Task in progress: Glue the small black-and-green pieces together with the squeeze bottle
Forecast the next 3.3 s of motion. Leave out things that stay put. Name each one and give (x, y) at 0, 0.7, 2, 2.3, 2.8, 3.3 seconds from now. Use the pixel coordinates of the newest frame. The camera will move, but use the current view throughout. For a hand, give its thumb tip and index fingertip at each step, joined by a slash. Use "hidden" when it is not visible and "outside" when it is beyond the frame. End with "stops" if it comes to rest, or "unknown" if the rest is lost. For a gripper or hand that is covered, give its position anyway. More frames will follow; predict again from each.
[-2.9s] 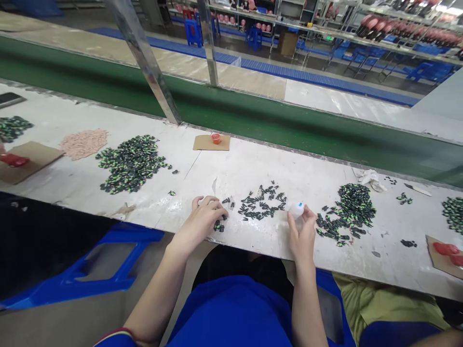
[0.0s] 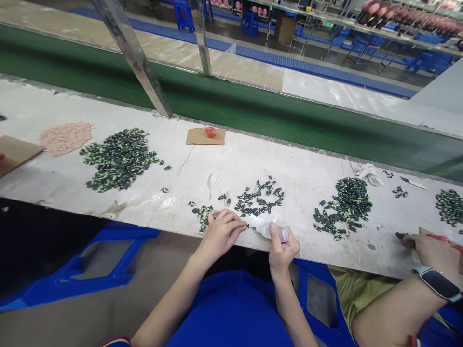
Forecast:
translucent squeeze bottle with blue tip: (273, 231) (299, 210) stops
small black-and-green piece: (247, 227) (248, 230) (248, 230) (248, 230) (254, 240) (262, 236)
tiny black piece: (229, 201) (228, 201) (252, 225) (260, 223) (264, 227) (263, 235)
left hand: (244, 225)/(247, 226) (226, 200)/(228, 201) (243, 219)/(247, 224) (252, 238)/(251, 229) (249, 234)/(251, 236) (247, 230)/(257, 234)
right hand: (273, 224)/(274, 240) (289, 210)/(305, 206) (256, 226)/(253, 225) (264, 223)/(261, 222) (265, 227)/(265, 226) (265, 234)/(263, 236)

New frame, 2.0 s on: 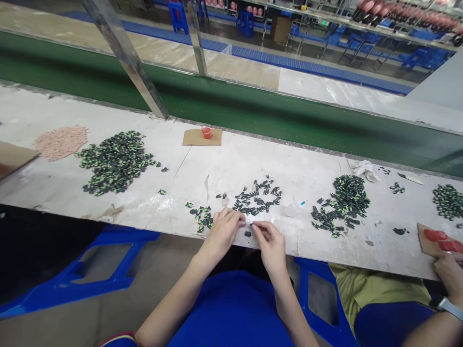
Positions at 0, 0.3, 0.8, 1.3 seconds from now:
small black-and-green piece: (247, 233) (247, 233) (251, 239) (258, 235)
tiny black piece: (250, 225) (258, 222) (262, 226) (261, 234)
left hand: (241, 219)/(245, 224) (251, 237)/(249, 229) (247, 234)/(250, 236) (245, 230)/(255, 234)
right hand: (254, 225)/(251, 225) (262, 222)/(259, 221) (263, 226)/(263, 225) (263, 233)/(262, 235)

